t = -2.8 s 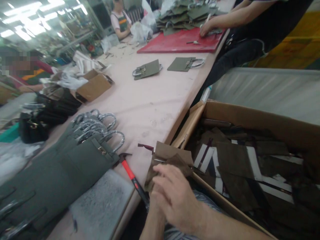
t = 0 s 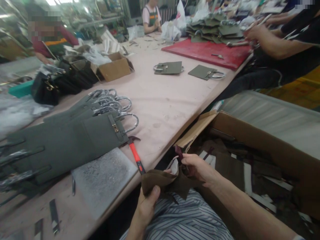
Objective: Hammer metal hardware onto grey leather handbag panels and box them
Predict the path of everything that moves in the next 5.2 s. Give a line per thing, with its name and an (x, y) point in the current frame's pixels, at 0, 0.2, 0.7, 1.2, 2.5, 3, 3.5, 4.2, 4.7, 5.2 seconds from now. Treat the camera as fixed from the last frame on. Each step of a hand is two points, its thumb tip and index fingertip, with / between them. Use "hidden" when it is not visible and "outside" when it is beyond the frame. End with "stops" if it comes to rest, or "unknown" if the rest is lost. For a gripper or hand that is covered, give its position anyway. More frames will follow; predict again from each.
brown fabric pocket lining with maroon zipper: (167, 180) (175, 180) (178, 181) (183, 176) (193, 171) (201, 163) (199, 171) (207, 165) (225, 193) (213, 184)
left hand: (159, 185)/(161, 177) (171, 194)/(171, 184) (148, 152)/(150, 154) (219, 209)/(235, 192) (177, 140)/(181, 133) (181, 141)/(178, 140) (181, 169)/(176, 155) (199, 196)/(208, 182) (201, 204)/(213, 192) (193, 192)/(201, 183)
right hand: (180, 160)/(176, 162) (189, 166)/(180, 163) (193, 170)/(195, 174) unknown

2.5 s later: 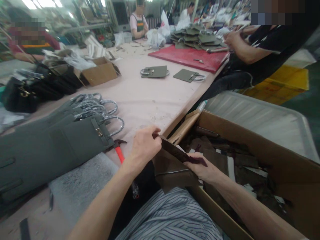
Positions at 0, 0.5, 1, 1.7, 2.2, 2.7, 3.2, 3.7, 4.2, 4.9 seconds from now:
brown fabric pocket lining with maroon zipper: (174, 167) (182, 159) (180, 166) (187, 160) (199, 183) (189, 176) (190, 177) (200, 178) (211, 179) (222, 179)
left hand: (158, 138)/(162, 132) (163, 140)/(162, 139) (163, 166)/(158, 153) (177, 189)/(184, 175) (179, 197)/(190, 184) (172, 186)/(179, 177) (162, 173)/(158, 169) unknown
right hand: (182, 164)/(185, 166) (192, 165)/(186, 158) (190, 172)/(189, 167) (192, 168)/(188, 166) unknown

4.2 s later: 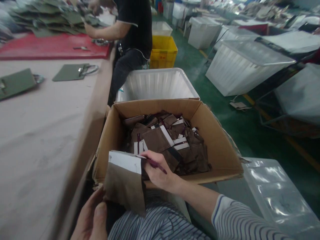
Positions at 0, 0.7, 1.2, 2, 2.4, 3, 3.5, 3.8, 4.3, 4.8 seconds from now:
brown fabric pocket lining with maroon zipper: (125, 181) (137, 165) (136, 176) (126, 166) (119, 172) (118, 184) (114, 189) (117, 177) (136, 162) (141, 175)
brown fabric pocket lining with maroon zipper: (158, 139) (158, 139) (158, 139) (156, 141) (156, 139) (140, 148) (132, 150) (132, 134) (138, 131) (130, 146)
left hand: (104, 199)/(101, 190) (142, 177)/(125, 161) (130, 177)/(129, 168) (113, 173)/(114, 173) (108, 176)/(110, 176) (111, 182)/(110, 183) (110, 177)/(111, 179) (116, 165)/(117, 162) (128, 153)/(128, 156) (116, 154)/(115, 151)
right hand: (142, 161)/(137, 162) (141, 171)/(138, 166) (138, 176)/(131, 169) (163, 142)/(164, 139) (165, 138)/(166, 135) (156, 140)/(153, 144) (150, 143)/(147, 146) (151, 137)/(153, 137) (157, 131)/(160, 130) (141, 143)/(148, 139)

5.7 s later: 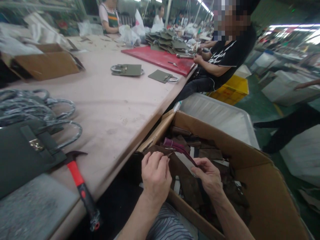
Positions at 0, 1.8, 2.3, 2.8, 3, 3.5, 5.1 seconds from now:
brown fabric pocket lining with maroon zipper: (173, 163) (174, 161) (174, 161) (170, 170) (171, 172) (175, 167) (174, 162)
left hand: (165, 159)/(169, 158) (169, 177)/(172, 170) (165, 162)/(166, 157) (161, 173)/(167, 171) (158, 175)/(167, 176) (165, 191)/(174, 183) (155, 185)/(162, 175)
right hand: (192, 166)/(195, 165) (186, 161)/(184, 166) (185, 162)/(182, 167) (180, 171)/(178, 175) (185, 169)/(181, 167) (189, 168)/(188, 159) (194, 161)/(184, 152)

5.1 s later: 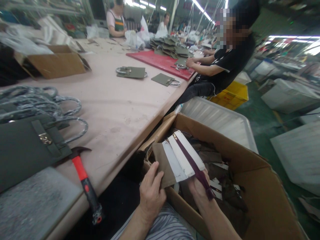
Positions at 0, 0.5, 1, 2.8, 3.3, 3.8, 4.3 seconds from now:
brown fabric pocket lining with maroon zipper: (176, 160) (178, 162) (158, 167) hidden hidden (162, 180) (161, 183)
left hand: (156, 182)/(164, 173) (163, 183)/(167, 172) (156, 176)/(150, 164) unknown
right hand: (195, 159)/(185, 151) (197, 160)/(190, 151) (168, 180)/(158, 172) unknown

